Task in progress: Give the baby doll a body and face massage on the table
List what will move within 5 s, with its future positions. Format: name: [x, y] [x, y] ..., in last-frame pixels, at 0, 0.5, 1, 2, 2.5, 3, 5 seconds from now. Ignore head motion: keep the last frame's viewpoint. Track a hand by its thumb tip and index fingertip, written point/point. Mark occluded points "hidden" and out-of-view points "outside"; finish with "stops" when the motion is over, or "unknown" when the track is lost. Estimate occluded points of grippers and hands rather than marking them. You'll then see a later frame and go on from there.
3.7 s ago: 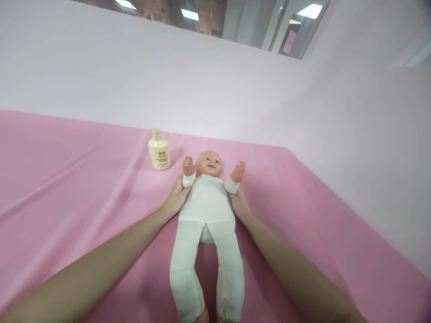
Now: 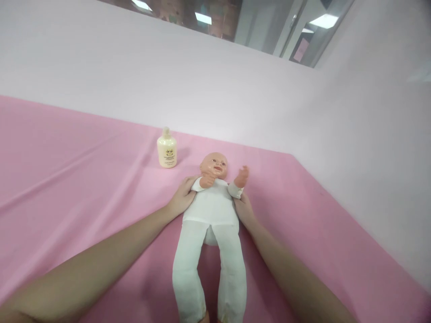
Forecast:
right hand: [232, 193]/[228, 187] [232, 193]/[229, 192] [239, 189]/[240, 179] [235, 194]/[231, 186] [238, 189]/[238, 179] [238, 189]/[236, 181] [233, 193]/[233, 183]

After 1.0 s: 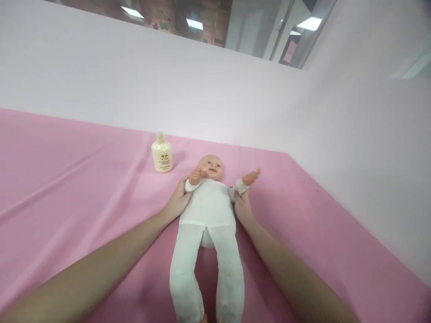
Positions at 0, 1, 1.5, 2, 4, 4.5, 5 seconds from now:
right hand: [236, 190]/[236, 180] [232, 195]/[228, 187] [234, 190]/[234, 180] [235, 190]/[233, 182] [229, 194]/[229, 185] stops

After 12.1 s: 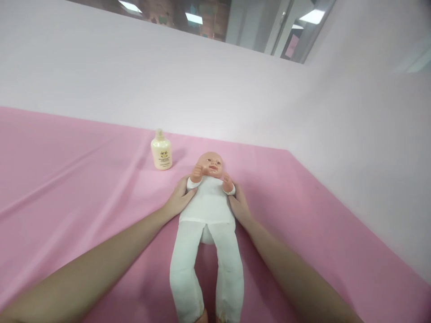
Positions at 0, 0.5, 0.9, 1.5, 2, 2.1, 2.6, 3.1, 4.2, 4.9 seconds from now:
left hand: [196, 188]/[196, 176] [196, 187]/[196, 176] [196, 187]/[196, 176] [196, 188]/[195, 175] [196, 188]/[195, 175] [196, 188]/[195, 174] [195, 190]/[201, 178] [189, 181]/[188, 173] [193, 188]/[198, 175] [193, 188]/[197, 174]

